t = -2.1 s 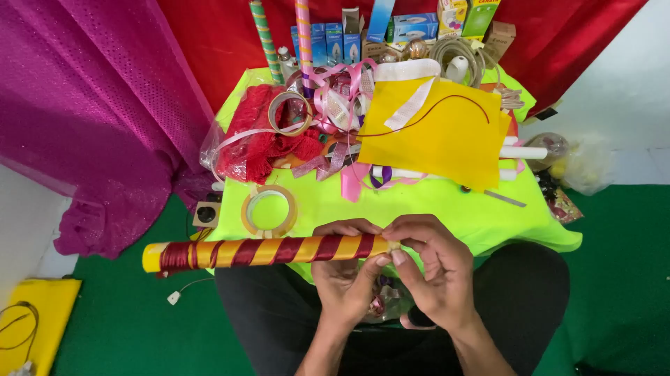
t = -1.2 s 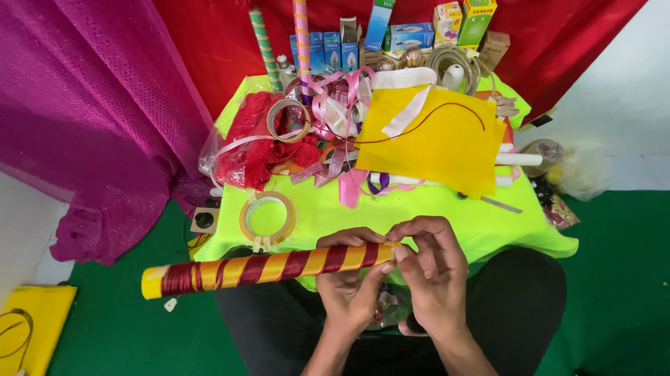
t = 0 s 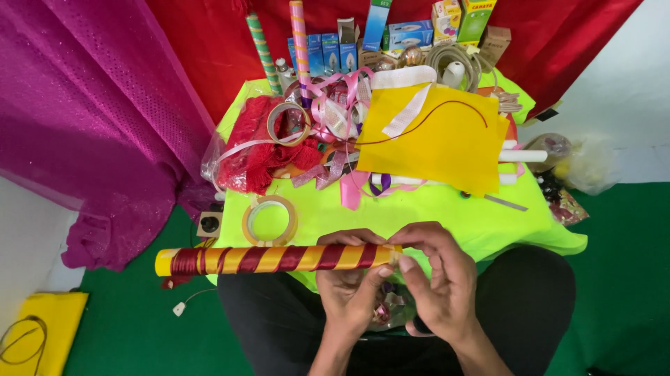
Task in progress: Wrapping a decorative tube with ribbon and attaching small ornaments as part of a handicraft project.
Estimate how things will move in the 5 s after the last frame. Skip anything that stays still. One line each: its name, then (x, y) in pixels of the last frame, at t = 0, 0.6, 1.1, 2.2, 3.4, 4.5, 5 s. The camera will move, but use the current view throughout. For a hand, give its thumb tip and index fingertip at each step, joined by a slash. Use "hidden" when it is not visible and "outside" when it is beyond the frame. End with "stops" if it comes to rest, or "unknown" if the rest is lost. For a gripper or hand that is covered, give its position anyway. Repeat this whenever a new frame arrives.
yellow tube wrapped in maroon ribbon: (278, 259) (287, 243) (288, 248) (293, 235) (301, 233) (296, 239) (298, 231)
left hand: (390, 268)/(356, 241) (391, 268)/(362, 236) (397, 266)/(366, 235) (385, 255)/(362, 229) (395, 254)/(371, 226) (392, 261)/(366, 232) (394, 262)/(369, 231)
right hand: (402, 266)/(401, 238) (397, 273)/(398, 255) (402, 266)/(411, 232) (393, 263)/(406, 235) (401, 255)/(415, 230) (410, 259)/(409, 234) (392, 269)/(400, 253)

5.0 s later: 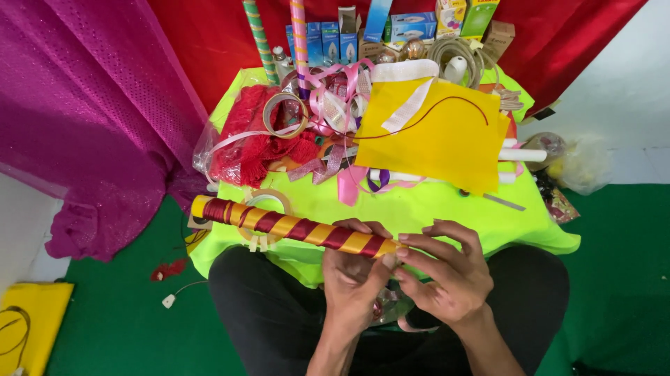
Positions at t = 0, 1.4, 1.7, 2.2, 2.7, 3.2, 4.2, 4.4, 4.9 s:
yellow tube wrapped in maroon ribbon: (297, 229) (300, 223) (298, 229) (297, 231) (298, 232) (308, 235) (313, 212) (328, 173) (384, 130)
left hand: (396, 260)/(370, 230) (394, 247)/(378, 226) (399, 251)/(376, 221) (395, 251)/(372, 222) (400, 254)/(376, 226) (407, 275)/(384, 237) (409, 265)/(393, 228) (418, 250)/(403, 216) (390, 179)/(407, 155)
right hand: (393, 268)/(401, 252) (399, 251)/(405, 233) (402, 249)/(408, 235) (400, 247)/(404, 235) (403, 246)/(408, 234) (415, 278)/(424, 253) (411, 279)/(425, 247) (411, 263)/(426, 238) (411, 234)/(406, 218)

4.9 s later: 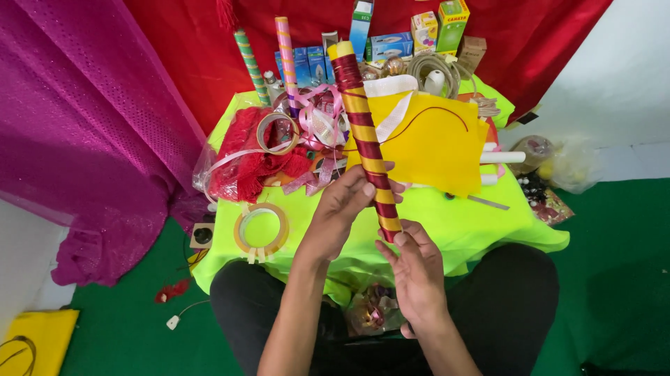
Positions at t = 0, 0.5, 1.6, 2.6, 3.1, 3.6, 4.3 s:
yellow tube wrapped in maroon ribbon: (367, 143) (362, 142) (381, 176) (372, 190) (361, 180) (350, 175) (343, 174)
left hand: (373, 187)/(389, 165) (369, 185)/(379, 166) (378, 215)/(378, 194) (372, 219)/(374, 206) (348, 169)/(350, 155) (346, 156)/(347, 145) (342, 163)/(342, 149)
right hand: (399, 240)/(394, 225) (385, 245)/(405, 228) (381, 192)/(383, 174) (371, 198)/(369, 185) (355, 190)/(358, 174) (353, 186)/(360, 170) (342, 187)/(357, 167)

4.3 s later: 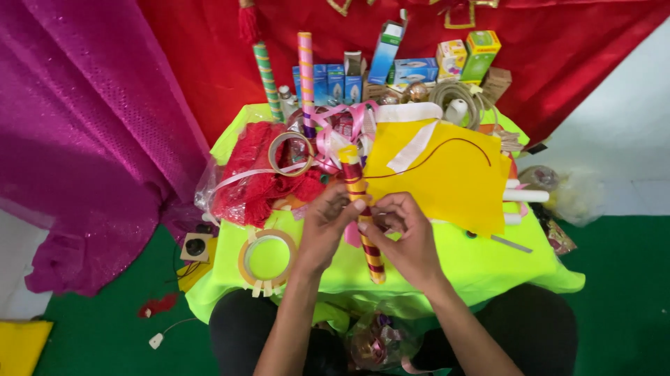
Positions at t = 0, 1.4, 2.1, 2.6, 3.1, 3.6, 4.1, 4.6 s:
yellow tube wrapped in maroon ribbon: (363, 214) (329, 196) (330, 196) (331, 197) (340, 195) (335, 193) (316, 193) (323, 196)
left hand: (364, 203)/(363, 187) (312, 192)/(318, 176) (321, 197)/(327, 182) (330, 200)/(328, 182) (342, 207)/(339, 185) (343, 205)/(344, 185) (324, 201)/(322, 185) (329, 201)/(330, 183)
right hand: (362, 229)/(376, 207) (335, 246)/(336, 229) (337, 242)/(336, 227) (339, 245)/(338, 228) (340, 241)/(341, 223) (339, 242)/(338, 219) (496, 183)/(512, 173) (495, 161)/(509, 153)

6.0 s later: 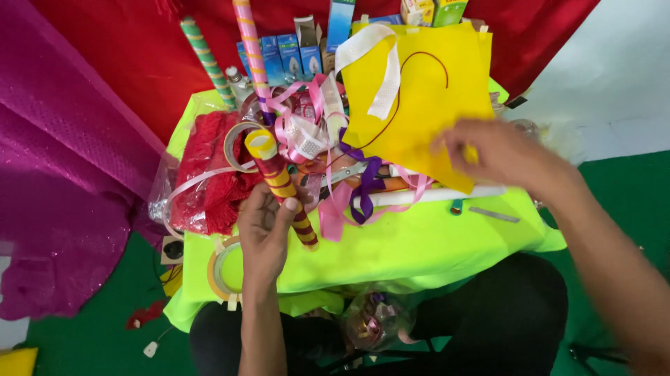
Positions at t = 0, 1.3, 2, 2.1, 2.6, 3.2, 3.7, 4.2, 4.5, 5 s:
yellow tube wrapped in maroon ribbon: (285, 190) (357, 238) (362, 239) (365, 239) (367, 240) (367, 239) (365, 239) (358, 242) (349, 246) (356, 259)
green bulb socket with wires: (456, 207) (395, 203) (486, 192) (475, 210) (445, 229) (412, 229) (408, 224) (410, 221) (398, 235) (391, 273)
left hand: (295, 202)/(292, 179) (376, 234)/(363, 203) (386, 252)/(362, 233) (389, 253)/(366, 233) (389, 254)/(366, 234) (389, 257)/(363, 235) (393, 266)/(364, 235) (388, 267)/(360, 241) (382, 271)/(358, 236) (385, 287)/(362, 252)
right hand: (458, 161)/(451, 155) (389, 217)/(386, 190) (465, 213)/(492, 172) (452, 233)/(482, 195) (427, 252)/(448, 221) (414, 255)/(402, 214) (419, 250)/(401, 217) (420, 244)/(402, 214) (414, 260)/(391, 231) (413, 295)/(388, 271)

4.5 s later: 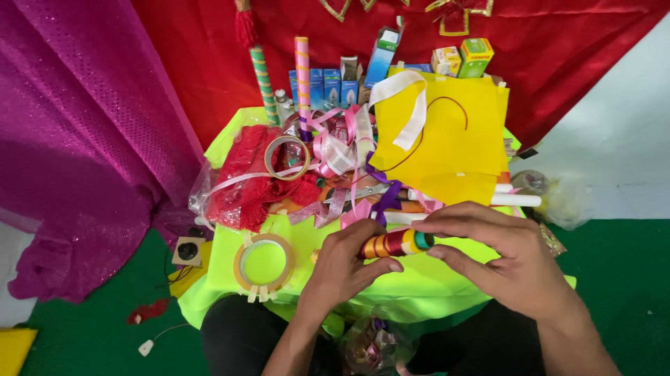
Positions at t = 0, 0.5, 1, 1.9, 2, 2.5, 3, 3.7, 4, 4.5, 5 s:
green bulb socket with wires: (423, 240) (419, 269) (425, 266) (457, 256) (452, 254) (429, 256) (401, 251) (411, 235) (413, 238) (408, 229) (401, 227)
left hand: (406, 271)/(384, 240) (407, 284)/(387, 254) (405, 284)/(388, 254) (395, 279)/(382, 254) (396, 279)/(383, 254) (395, 277)/(382, 254) (390, 264)/(382, 245) (399, 258)/(390, 243) (401, 262)/(391, 242) (395, 255)/(387, 235) (389, 252)/(384, 237)
right hand: (438, 260)/(421, 231) (438, 286)/(420, 260) (449, 286)/(435, 254) (466, 273)/(453, 240) (463, 267)/(448, 235) (428, 275)/(431, 243) (405, 270)/(402, 240) (419, 255)/(405, 228) (424, 260)/(407, 232) (416, 247)/(398, 222) (416, 237)/(394, 215)

